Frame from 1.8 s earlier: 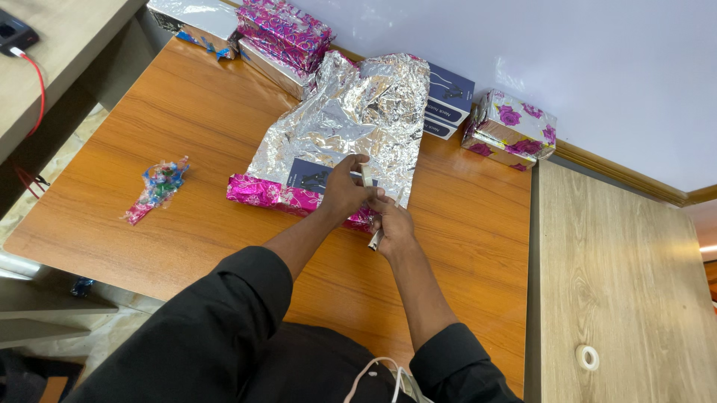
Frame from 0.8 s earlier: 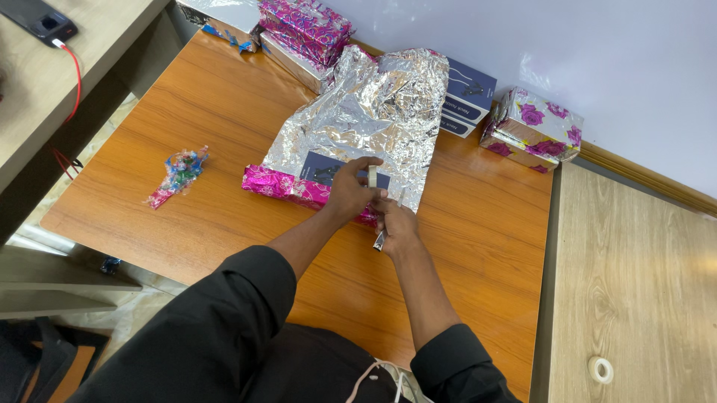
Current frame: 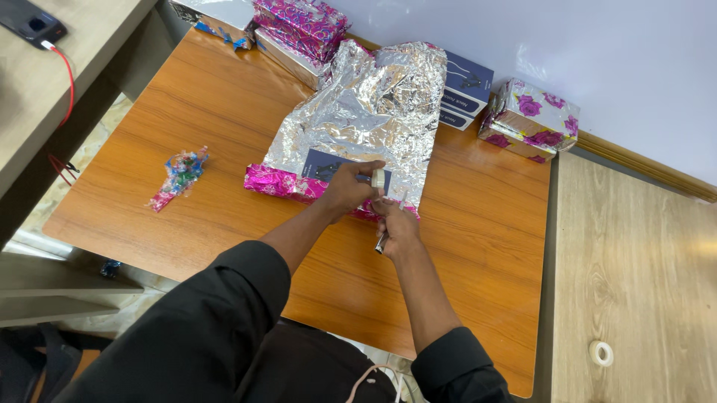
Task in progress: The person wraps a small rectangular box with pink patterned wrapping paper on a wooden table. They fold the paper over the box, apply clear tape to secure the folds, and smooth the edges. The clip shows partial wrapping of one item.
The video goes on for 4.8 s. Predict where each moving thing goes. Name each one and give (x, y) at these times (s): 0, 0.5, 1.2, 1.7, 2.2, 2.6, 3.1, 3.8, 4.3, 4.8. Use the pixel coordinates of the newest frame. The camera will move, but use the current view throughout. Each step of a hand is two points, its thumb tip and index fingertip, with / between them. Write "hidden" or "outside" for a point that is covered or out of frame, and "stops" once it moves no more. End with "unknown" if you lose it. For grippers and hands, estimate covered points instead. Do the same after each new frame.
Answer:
small silver snips: (383, 240) (380, 233) (375, 236) (377, 236) (364, 233) (362, 235) (377, 233) (379, 232) (379, 240) (406, 227)
left hand: (378, 194)/(383, 165) (378, 186)/(373, 179) (381, 185)/(378, 182) (382, 185)/(378, 171) (374, 175)/(372, 172) (372, 179)/(367, 177) (384, 180)/(379, 181) stops
right hand: (372, 200)/(375, 199) (368, 194)/(371, 191) (372, 198)/(373, 200) (377, 195)/(377, 199) (364, 194)/(362, 198) (361, 202)/(361, 201) (374, 198)/(373, 200) (374, 200)/(369, 203) (369, 201)/(366, 210) (389, 191)/(396, 190)

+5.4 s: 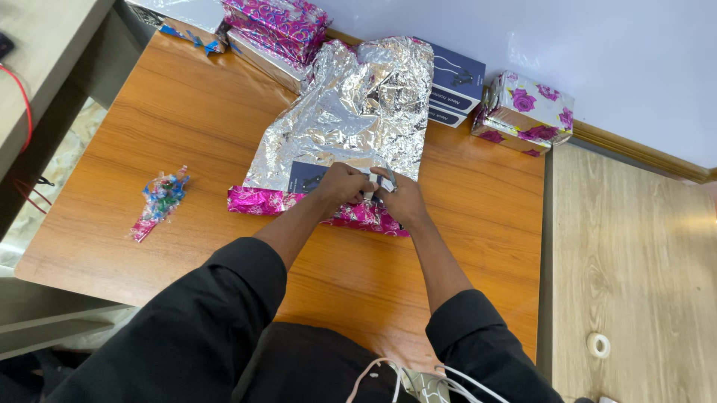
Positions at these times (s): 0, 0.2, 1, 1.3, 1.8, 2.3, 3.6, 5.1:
dark blue box: (335, 184) (335, 182) (330, 189) (333, 189) (331, 192) (329, 194) (325, 195) (328, 190)
left hand: (375, 186)/(367, 193) (366, 183)/(363, 186) (355, 179)/(357, 177) (353, 202)/(359, 183) (361, 231)/(359, 186) (366, 224)/(361, 184) (364, 226)/(360, 186) (365, 213)/(360, 186)
right hand: (375, 189)/(373, 174) (373, 187)/(370, 176) (360, 192)/(357, 183) (365, 195)/(361, 187) (364, 197)/(359, 190) (363, 200)/(361, 193) (371, 195)/(368, 186) (370, 191)/(368, 180)

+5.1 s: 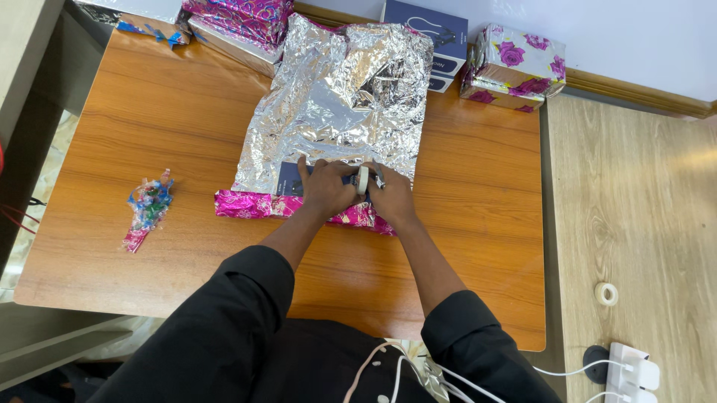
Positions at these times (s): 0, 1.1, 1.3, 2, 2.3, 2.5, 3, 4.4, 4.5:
small silver snips: (378, 179) (377, 178) (378, 178) (373, 175) (375, 176) (389, 174) (403, 236) (370, 236) (369, 232)
left hand: (365, 199)/(356, 171) (367, 202)/(356, 175) (368, 203)/(357, 177) (361, 202)/(356, 176) (361, 200)/(354, 175) (360, 200)/(353, 173) (354, 198)/(367, 158) (354, 198)/(355, 164) (354, 199)/(356, 165)
right hand: (367, 176)/(364, 164) (367, 180)/(363, 169) (366, 181)/(365, 173) (360, 178)/(362, 172) (361, 178)/(361, 171) (370, 177)/(381, 175) (379, 201)/(372, 207) (362, 203)/(357, 199) (361, 200)/(358, 197)

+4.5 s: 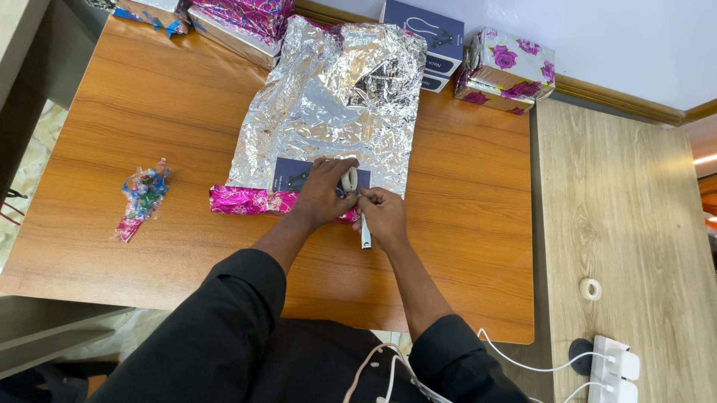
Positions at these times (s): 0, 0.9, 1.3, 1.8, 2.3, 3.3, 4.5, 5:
small silver snips: (365, 229) (379, 189) (373, 183) stops
right hand: (359, 198)/(355, 194) (361, 195)/(368, 172) (359, 188)/(366, 174) (356, 190)/(362, 175) (356, 191)/(364, 173) (361, 183)/(362, 176) (358, 192)/(361, 174) (357, 195)/(361, 174)

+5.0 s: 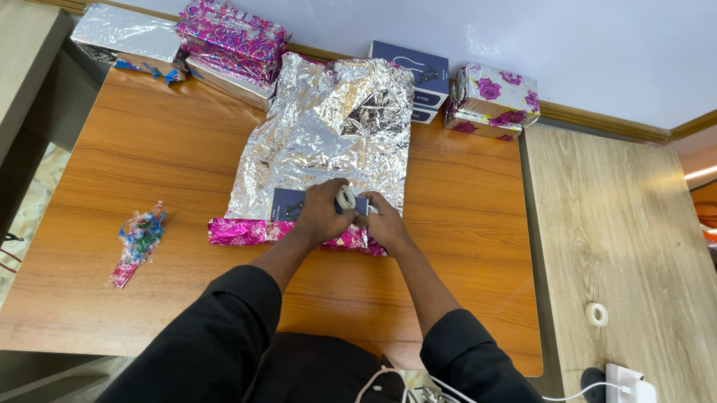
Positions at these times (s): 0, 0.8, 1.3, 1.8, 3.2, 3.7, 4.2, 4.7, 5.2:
dark blue box: (319, 208) (321, 209) (321, 208) (322, 209) (334, 207) stops
clear tape roll: (346, 198) (347, 198) (347, 198) (347, 198) (357, 199) (347, 193) (366, 193) (427, 213) (448, 206)
small silver snips: (372, 208) (373, 209) (374, 210) (374, 210) (384, 210) (388, 211) (382, 202) (434, 212) (472, 220)
left hand: (353, 213)/(348, 183) (354, 215)/(348, 183) (352, 213)/(348, 184) (353, 215)/(348, 184) (363, 213)/(359, 184) (354, 210)/(347, 180) (370, 212)/(365, 172) (366, 222)/(364, 192) (363, 223)/(362, 194)
right hand: (356, 219)/(358, 199) (357, 219)/(358, 198) (357, 218)/(358, 198) (357, 221)/(358, 199) (368, 215)/(371, 198) (373, 212)/(379, 199) (359, 201)/(369, 183) (415, 220)/(430, 201) (446, 218)/(475, 211)

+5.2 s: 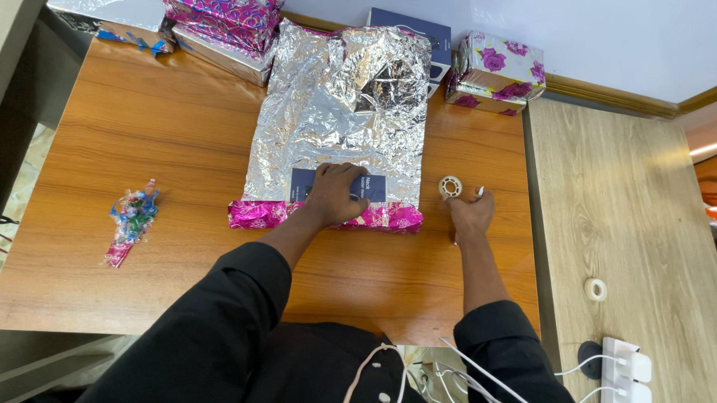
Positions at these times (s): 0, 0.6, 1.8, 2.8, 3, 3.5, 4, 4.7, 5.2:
pink and silver wrapping paper: (338, 128) (338, 128) (338, 128) (338, 128) (338, 128) (338, 128) (338, 128) (336, 126) (354, 127)
clear tape roll: (450, 187) (450, 187) (400, 169) (389, 175) (386, 177) (385, 177) (440, 187) stops
small silver snips: (475, 199) (463, 203) (458, 215) stops
left hand: (364, 204)/(363, 174) (363, 203)/(364, 173) (386, 180)/(385, 160) (375, 171)/(377, 170) (372, 171)/(373, 172) (374, 170)/(375, 171) (356, 176)/(359, 179) (340, 174)/(343, 172) (357, 226)/(353, 170)
right hand: (448, 198)/(477, 191) (464, 209)/(471, 206) (405, 184)/(409, 174) (389, 193)/(388, 185) (383, 193)/(384, 188) (388, 194)/(386, 187) (430, 191)/(439, 191) (326, 234)/(347, 178) (346, 233)/(359, 175)

